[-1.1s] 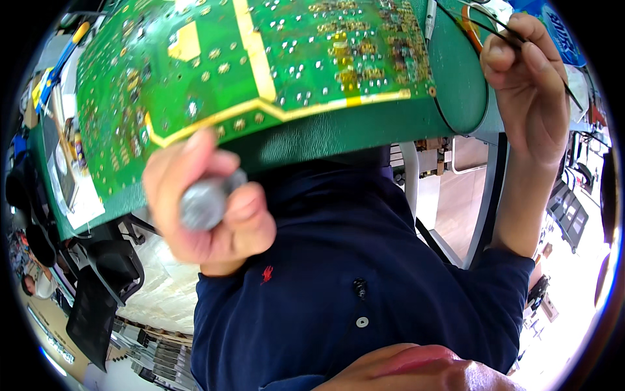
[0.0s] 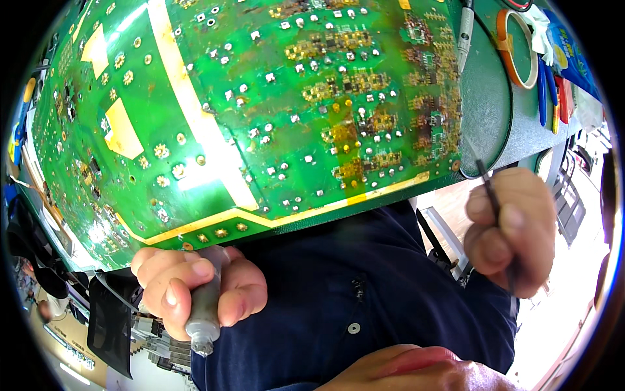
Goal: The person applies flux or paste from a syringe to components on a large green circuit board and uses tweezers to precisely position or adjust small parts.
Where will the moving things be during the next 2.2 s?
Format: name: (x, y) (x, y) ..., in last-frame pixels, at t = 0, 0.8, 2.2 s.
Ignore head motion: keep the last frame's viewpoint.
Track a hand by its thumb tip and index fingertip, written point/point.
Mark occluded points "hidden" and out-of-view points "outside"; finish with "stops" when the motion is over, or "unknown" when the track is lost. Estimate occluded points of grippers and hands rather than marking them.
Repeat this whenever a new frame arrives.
black tweezers: (494, 207) (463, 198) (463, 195)
right hand: (495, 250)/(519, 204) (447, 193)/(472, 191) (447, 203)/(474, 191)

